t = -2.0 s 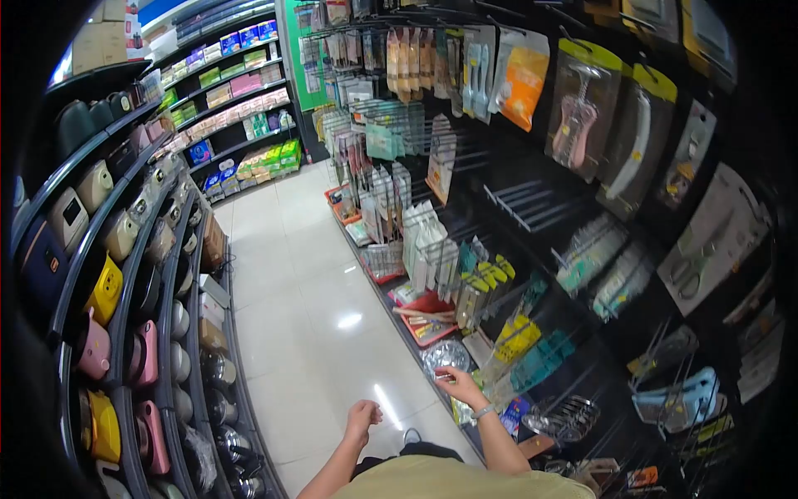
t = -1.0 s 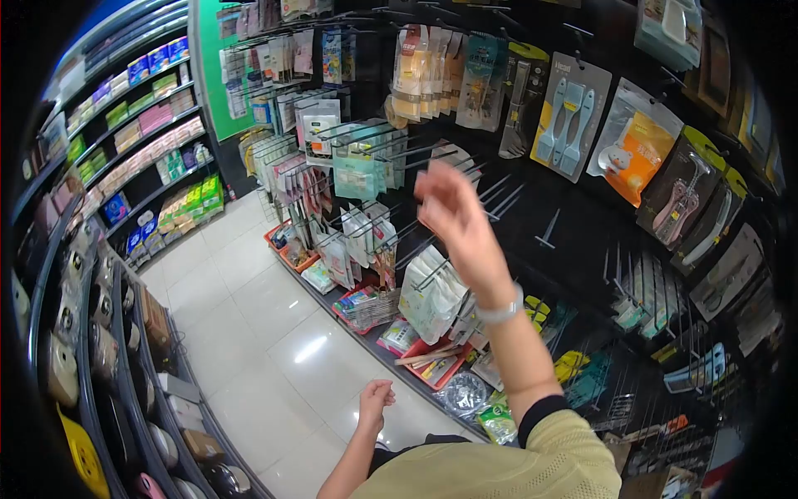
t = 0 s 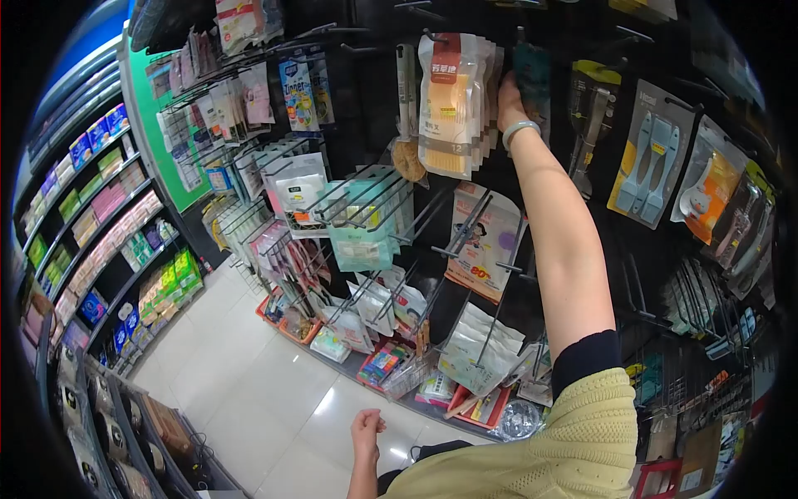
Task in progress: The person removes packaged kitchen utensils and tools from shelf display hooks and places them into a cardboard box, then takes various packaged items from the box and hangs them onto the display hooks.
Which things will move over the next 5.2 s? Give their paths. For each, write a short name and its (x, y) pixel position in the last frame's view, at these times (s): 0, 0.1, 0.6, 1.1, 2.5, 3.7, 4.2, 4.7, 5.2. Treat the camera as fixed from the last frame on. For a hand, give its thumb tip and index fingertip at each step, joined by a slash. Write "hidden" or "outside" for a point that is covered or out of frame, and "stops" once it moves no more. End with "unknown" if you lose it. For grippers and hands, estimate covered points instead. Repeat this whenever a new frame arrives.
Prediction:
bunch of red-and-white skewer packs: (456, 104) (458, 106) (463, 109) (446, 97) outside hidden hidden hidden hidden
left hand: (376, 413)/(379, 412) (373, 406)/(375, 405) (350, 332)/(349, 324) (458, 167)/(422, 98) outside unknown
right hand: (512, 67)/(512, 75) (507, 69)/(496, 79) (492, 64)/(466, 75) (478, 66)/(451, 76) outside/(583, 497) unknown

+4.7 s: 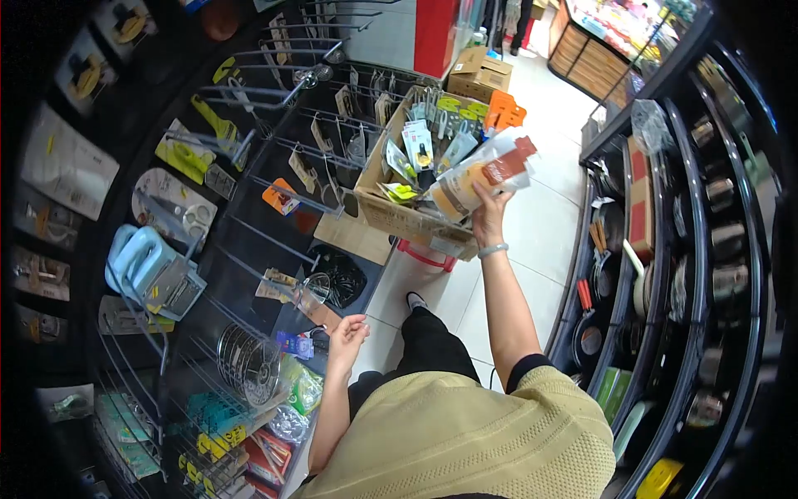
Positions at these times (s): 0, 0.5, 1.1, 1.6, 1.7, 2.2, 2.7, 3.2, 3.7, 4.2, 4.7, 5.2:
bunch of red-and-white skewer packs: (480, 178) (436, 133) (410, 152) (408, 144) (405, 144) (402, 189) stops
left hand: (367, 328)/(365, 319) (380, 276)/(376, 273) (381, 267)/(378, 263) (371, 290)/(365, 286) (363, 302)/(359, 299) (339, 400)/(337, 391) (337, 483)/(331, 469) outside outside outside outside outside
right hand: (475, 186)/(508, 172) (427, 151)/(463, 139) (417, 172)/(431, 143) (424, 164)/(445, 144) (411, 172)/(429, 151) (323, 401)/(311, 403) (348, 478)/(336, 479) (320, 486)/(304, 486) outside outside unknown

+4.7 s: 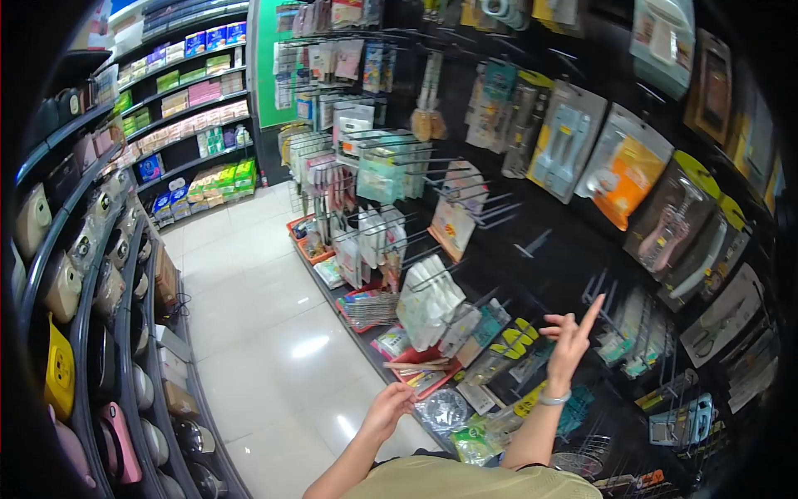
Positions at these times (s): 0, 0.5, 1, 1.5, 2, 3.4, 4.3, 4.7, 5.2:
bunch of teal barbecue brush packs: (495, 106) (495, 106) (495, 106) (495, 106) (495, 106) (450, 91) (359, 144) (345, 430) outside
left hand: (408, 390)/(411, 389) (358, 356)/(361, 356) (353, 259)/(356, 261) (361, 246)/(363, 250) (344, 230)/(346, 233) (350, 229)/(351, 231) (335, 259)/(349, 264) (307, 397)/(345, 411) outside
right hand: (571, 316)/(604, 297) (577, 303)/(593, 292) (581, 304)/(594, 293) (475, 185)/(486, 178) (464, 98)/(514, 101) (448, 86)/(464, 88) (348, 156)/(382, 150) (335, 409)/(355, 432) outside

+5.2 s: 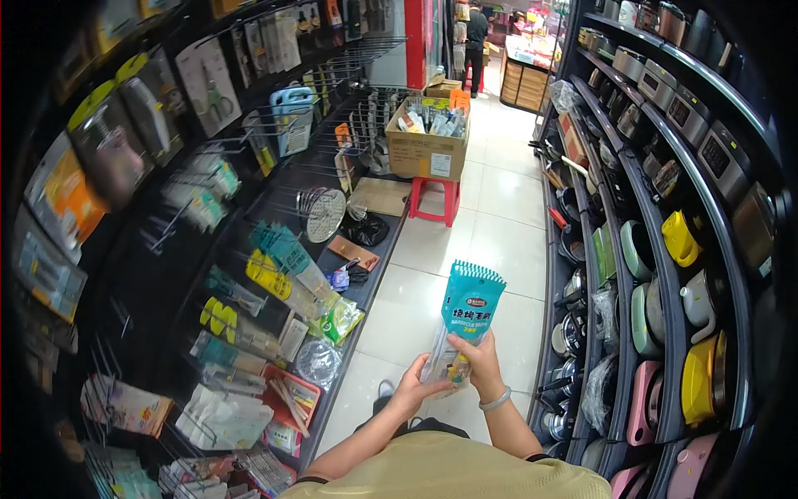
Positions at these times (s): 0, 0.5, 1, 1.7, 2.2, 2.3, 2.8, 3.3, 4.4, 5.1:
bunch of teal barbecue brush packs: (464, 322) (485, 202) (472, 165) (459, 104) (458, 102) (452, 105) (442, 118) stops
left hand: (449, 383)/(442, 358) (459, 241)/(461, 229) (450, 179)/(449, 173) (412, 130)/(412, 134) (410, 117)/(412, 119) (406, 118)/(407, 121) (409, 122)/(409, 123) (407, 125)/(408, 127) (338, 203)/(328, 200) (273, 178)/(267, 184)
right hand: (450, 338)/(461, 318) (477, 213)/(490, 198) (477, 168)/(480, 163) (463, 100)/(465, 102) (461, 99)/(462, 102) (454, 102)/(456, 105) (443, 114)/(444, 122) (429, 121)/(434, 122) (394, 140)/(389, 141) (376, 159)/(371, 161)

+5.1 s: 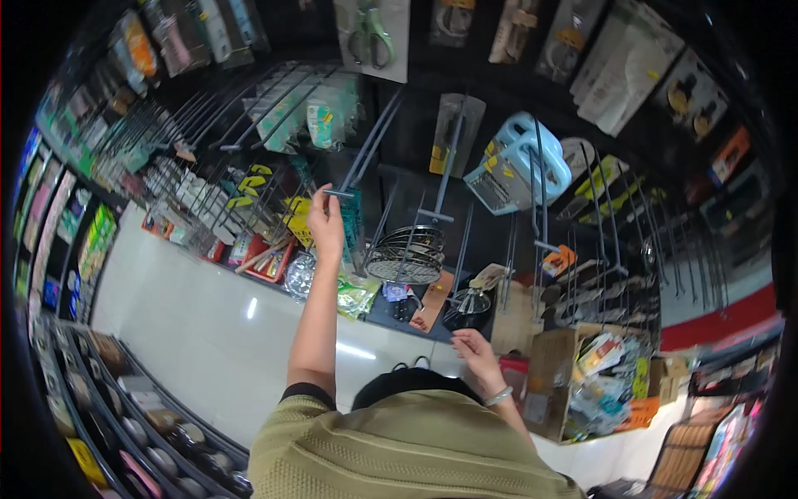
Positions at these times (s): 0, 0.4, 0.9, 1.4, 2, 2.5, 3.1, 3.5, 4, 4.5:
bunch of clear floss pick bags: (329, 115) (329, 115) (329, 115) (336, 103) (312, 151) (284, 197) (267, 212) (295, 232) (312, 246) (302, 248)
bunch of clear floss pick bags: (279, 110) (279, 110) (279, 110) (279, 110) (279, 110) (279, 110) (279, 110) (283, 107) (280, 111) (263, 143)
left hand: (335, 196)/(331, 190) (318, 248)/(317, 243) (307, 168)/(301, 147) (319, 122)/(311, 95) (287, 122)/(267, 97) (245, 144)/(247, 138) (250, 127)/(239, 112) (277, 109)/(263, 73) (267, 97)/(276, 74) (250, 106)/(254, 106)
right hand: (456, 343)/(455, 335) (410, 259)/(413, 235) (365, 102)/(371, 93) (359, 80)/(342, 85) (308, 114)/(308, 111) (270, 153)/(272, 154) (255, 162)/(257, 166) (286, 188)/(286, 187) (314, 205)/(309, 204) (303, 205)/(298, 206)

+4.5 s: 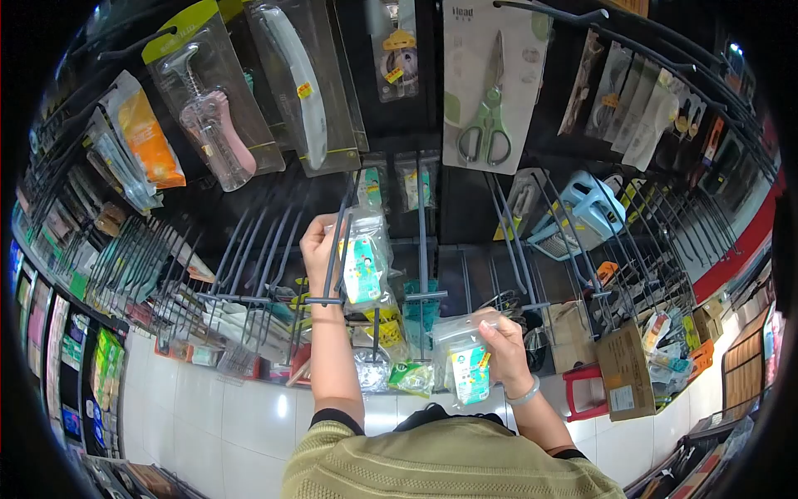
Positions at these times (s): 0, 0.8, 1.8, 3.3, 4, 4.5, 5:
bunch of clear floss pick bags: (466, 362) (537, 398) (654, 455) (687, 344) (674, 352) stops
bunch of clear floss pick bags: (364, 263) (394, 378) (676, 357) (686, 329) hidden hidden hidden
left hand: (340, 222)/(344, 221) (378, 341)/(380, 343) (692, 338)/(691, 338) (660, 324)/(659, 331) (653, 347)/(651, 352) (640, 359)/(640, 362) (561, 376)/(557, 373)
right hand: (483, 326)/(470, 326) (565, 374)/(558, 373) (671, 453)/(667, 453) (702, 343)/(695, 343) (694, 349)/(700, 358) (651, 369)/(646, 365) (643, 380)/(638, 379)

